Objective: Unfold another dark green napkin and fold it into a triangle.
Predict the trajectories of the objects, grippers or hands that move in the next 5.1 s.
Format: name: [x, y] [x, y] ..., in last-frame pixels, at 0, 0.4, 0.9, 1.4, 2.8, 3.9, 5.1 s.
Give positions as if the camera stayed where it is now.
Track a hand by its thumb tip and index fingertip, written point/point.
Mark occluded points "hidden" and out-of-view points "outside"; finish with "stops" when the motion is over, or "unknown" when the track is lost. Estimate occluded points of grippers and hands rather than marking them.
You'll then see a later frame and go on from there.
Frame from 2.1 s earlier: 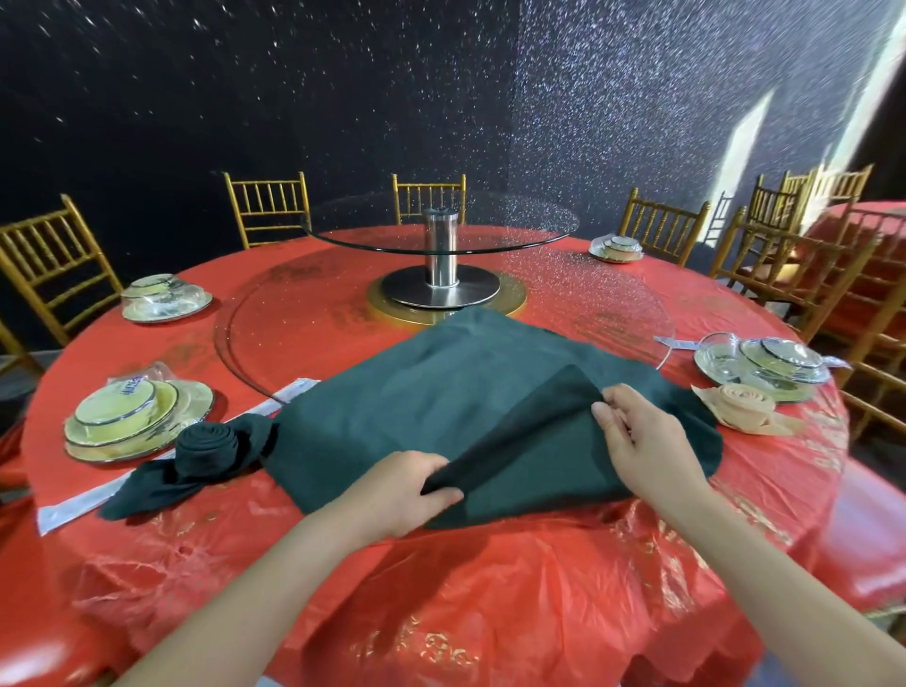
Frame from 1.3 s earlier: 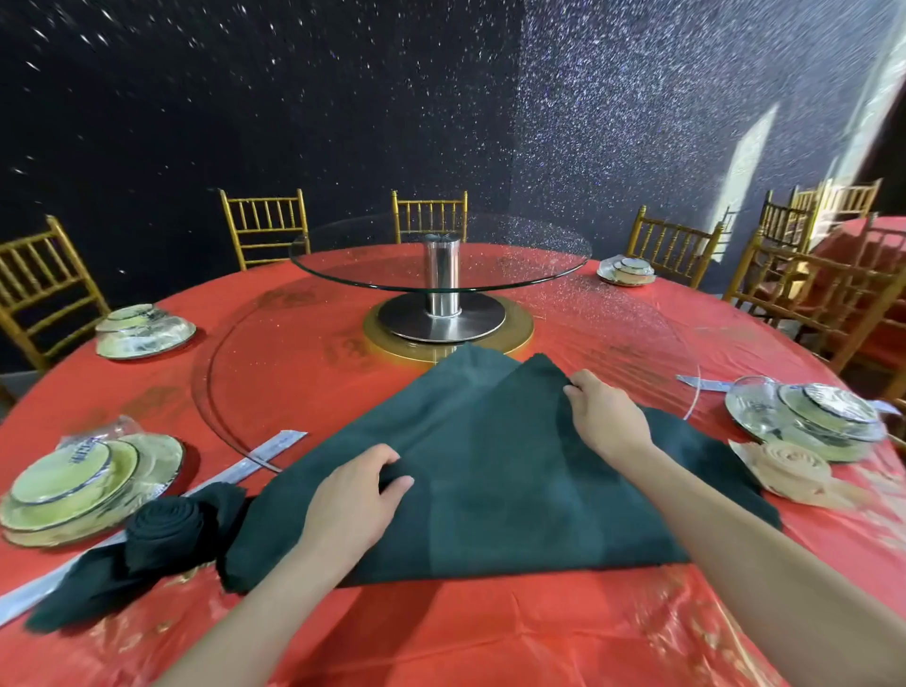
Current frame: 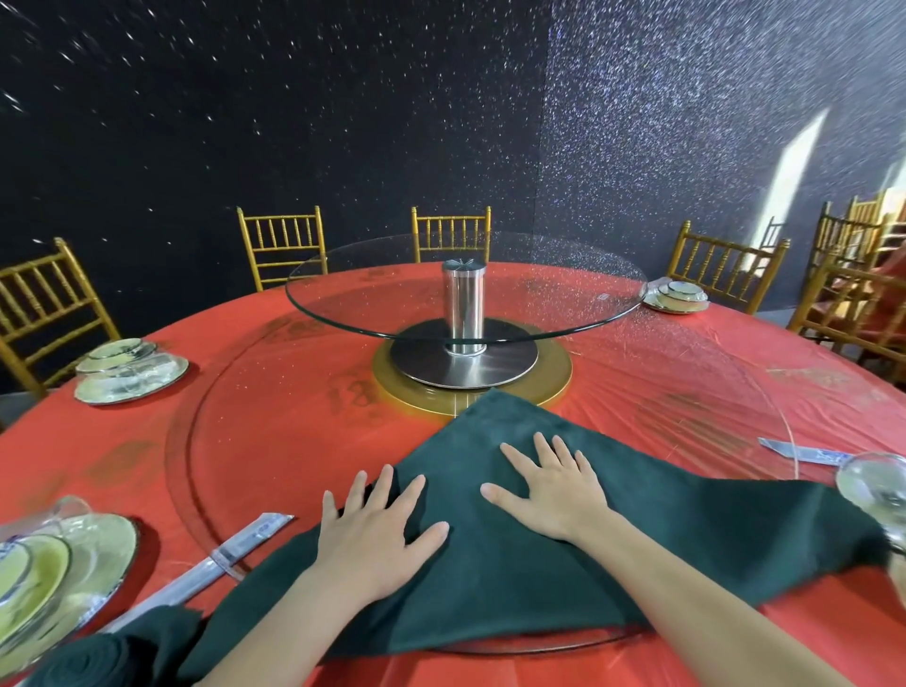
dark green cloth napkin: [488, 531] [489, 524] [514, 520] [510, 569] [495, 640] [494, 665] outside
left hand: [445, 522]/[421, 469] [434, 507]/[412, 461] [299, 558]/[286, 510] [301, 620]/[294, 605] [468, 686]/[448, 586] outside outside
right hand: [485, 487]/[503, 440] [488, 482]/[505, 434] [501, 634]/[499, 587] [574, 662]/[563, 651] outside/[542, 635] outside outside

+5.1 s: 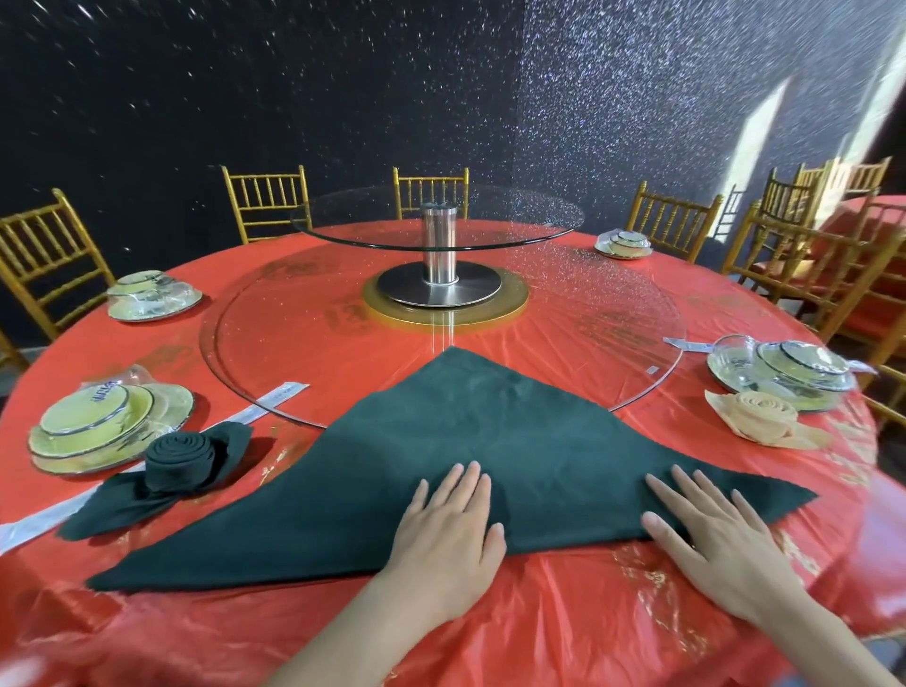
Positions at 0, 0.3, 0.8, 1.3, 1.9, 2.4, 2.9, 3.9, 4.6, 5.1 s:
left hand: [499, 516]/[485, 464] [534, 515]/[514, 464] [613, 517]/[600, 465] [622, 523]/[603, 462] [621, 520]/[605, 458] [620, 520]/[604, 460] [619, 520]/[604, 461] [579, 521]/[565, 467] [472, 523]/[460, 471] [410, 537]/[408, 480]
right hand: [659, 523]/[644, 466] [659, 522]/[646, 464] [658, 517]/[644, 464] [614, 486]/[627, 450] [677, 499]/[665, 455] [696, 482]/[701, 441] [662, 508]/[692, 463] [600, 500]/[621, 458] [493, 521]/[480, 459] [472, 537]/[471, 467]

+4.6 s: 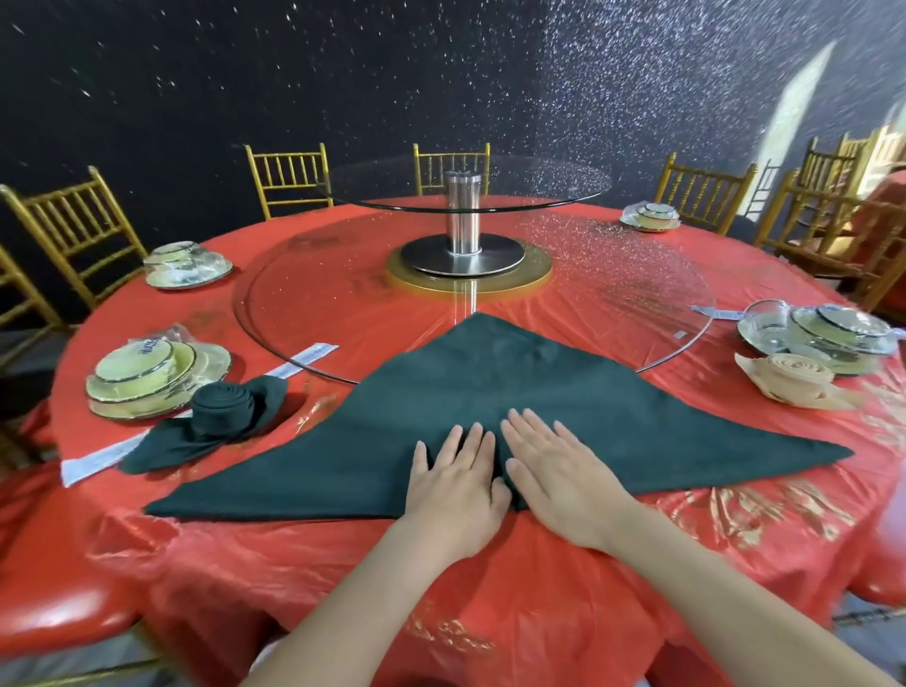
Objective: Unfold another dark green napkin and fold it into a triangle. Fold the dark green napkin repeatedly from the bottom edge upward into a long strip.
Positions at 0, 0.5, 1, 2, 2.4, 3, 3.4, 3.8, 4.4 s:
dark green cloth napkin: [484, 422] [473, 422] [455, 422] [477, 423] [489, 422] [498, 415] stops
left hand: [499, 471]/[487, 425] [440, 482]/[437, 432] [358, 499]/[376, 443] [409, 520]/[407, 474] [385, 495]/[392, 496] [412, 471]/[430, 459] [628, 509]/[608, 449] [628, 517]/[610, 444] [630, 517]/[611, 443]
right hand: [522, 463]/[507, 412] [502, 477]/[498, 420] [509, 485]/[499, 419] [519, 490]/[511, 434] [636, 497]/[633, 504] [632, 491]/[646, 482] [629, 465]/[639, 476] [669, 500]/[625, 446] [716, 494]/[677, 438]

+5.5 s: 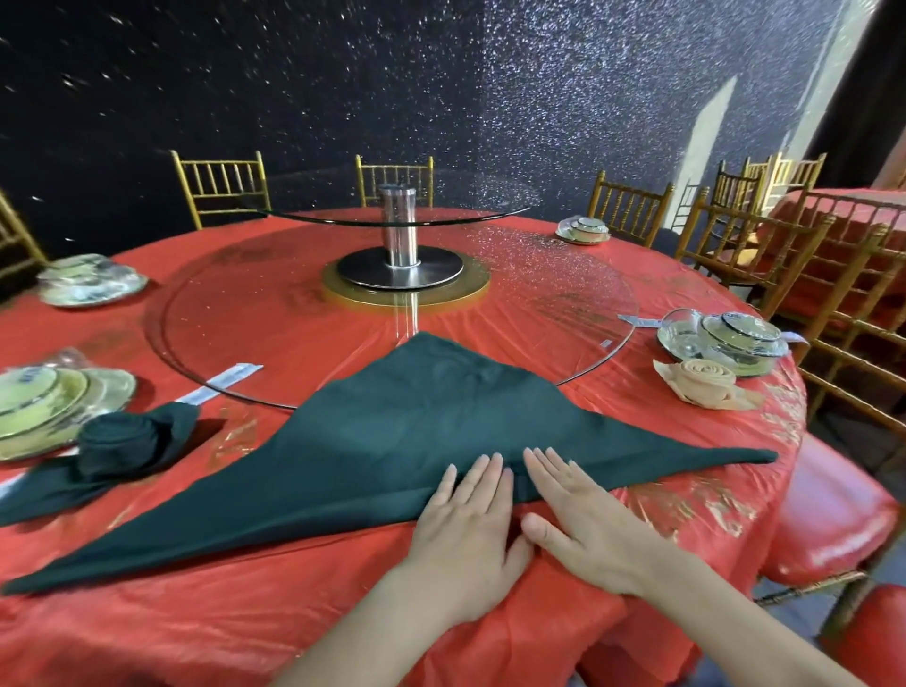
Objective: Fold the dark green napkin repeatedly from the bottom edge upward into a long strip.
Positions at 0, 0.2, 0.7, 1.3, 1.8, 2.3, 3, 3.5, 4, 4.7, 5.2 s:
dark green cloth napkin: [420, 436] [422, 435] [417, 441] [409, 442] [402, 438] [407, 442] [427, 437] [427, 438] [419, 435] stops
left hand: [537, 533]/[510, 461] [493, 556]/[464, 487] [433, 553]/[418, 484] [313, 589]/[326, 500] [180, 644]/[239, 530] [326, 548]/[333, 523] [350, 497]/[366, 497] [352, 481]/[362, 453] [545, 510]/[519, 451] [546, 524]/[524, 451] [549, 526]/[525, 449]
right hand: [529, 526]/[522, 446] [520, 534]/[504, 455] [448, 580]/[433, 476] [447, 535]/[443, 485] [458, 537]/[449, 487] [451, 560]/[436, 475] [545, 493]/[544, 502] [539, 481]/[542, 481] [528, 496]/[532, 449] [654, 495]/[622, 445] [663, 485]/[656, 445]

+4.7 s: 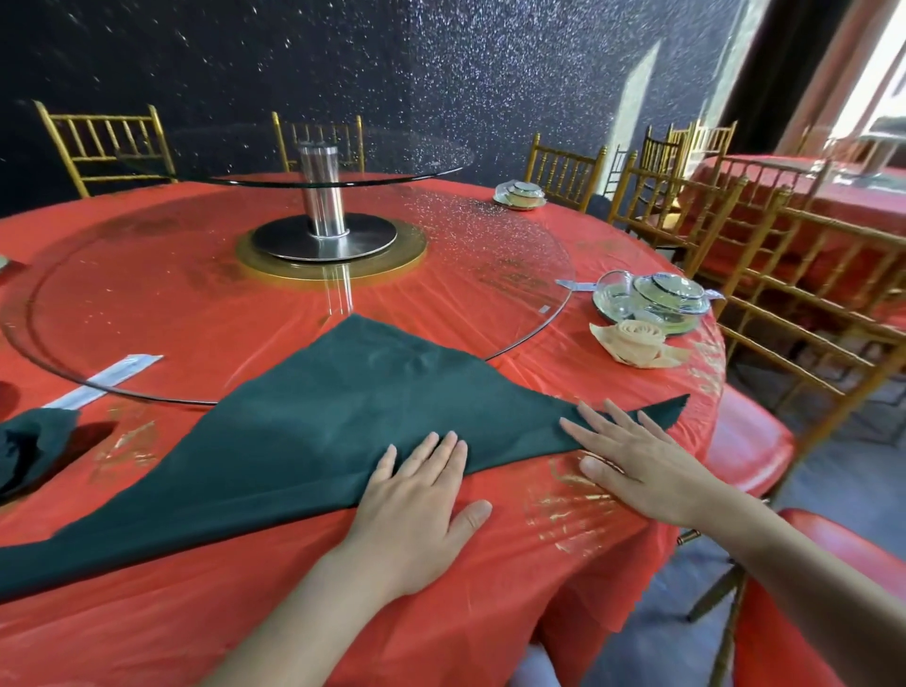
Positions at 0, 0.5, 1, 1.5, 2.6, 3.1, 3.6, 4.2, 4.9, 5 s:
dark green cloth napkin: [351, 421] [352, 421] [357, 423] [354, 429] [334, 436] [327, 435] [339, 435] [359, 427] stops
left hand: [490, 504]/[466, 428] [492, 507]/[467, 426] [486, 513]/[466, 427] [475, 504]/[454, 435] [191, 616]/[206, 490] [40, 639]/[100, 520] [263, 574]/[282, 483] [294, 498]/[305, 501] [406, 488]/[406, 442] [435, 491]/[428, 434]
right hand: [595, 462]/[563, 413] [603, 449]/[596, 409] [630, 454]/[616, 421] [496, 476]/[478, 408] [354, 534]/[336, 453] [353, 532]/[338, 452] [351, 535]/[334, 450] [459, 478]/[454, 485] [461, 472]/[446, 447] [461, 473]/[443, 429]

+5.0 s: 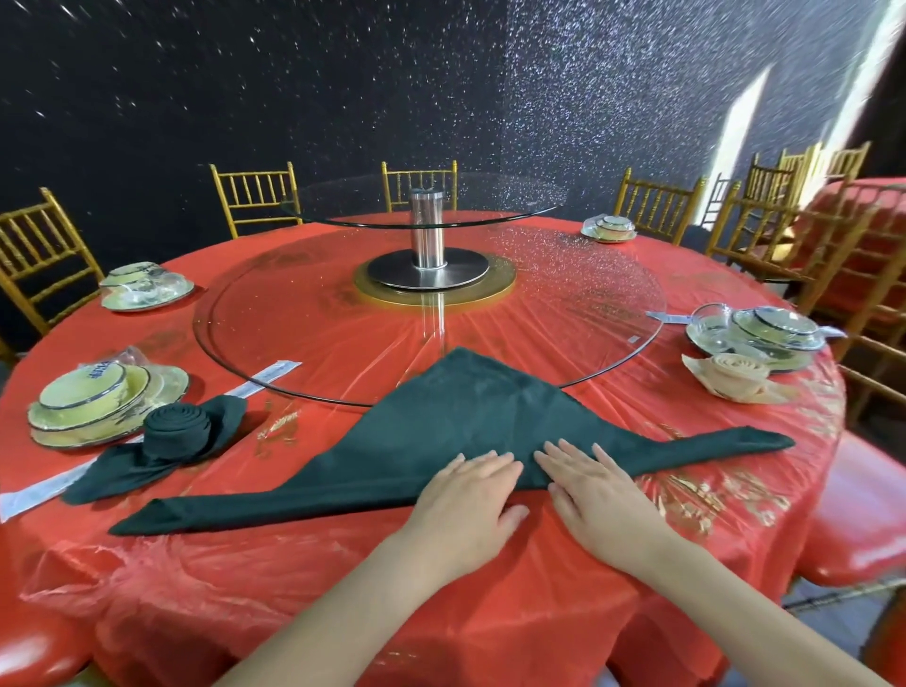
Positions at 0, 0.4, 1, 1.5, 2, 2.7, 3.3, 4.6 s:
dark green cloth napkin: [464, 429] [459, 429] [455, 431] [457, 429] [463, 431] [469, 437] [461, 437] [443, 440]
left hand: [527, 495]/[520, 444] [539, 500]/[526, 444] [540, 516]/[526, 442] [541, 515]/[528, 443] [558, 516]/[532, 443] [486, 519]/[466, 454] [441, 518]/[436, 457] [208, 562]/[218, 482]
right hand: [552, 481]/[533, 443] [583, 494]/[567, 437] [664, 473]/[650, 434] [711, 462]/[713, 432] [655, 446]/[669, 403] [553, 489]/[537, 429] [472, 512]/[451, 451] [469, 514]/[451, 457]

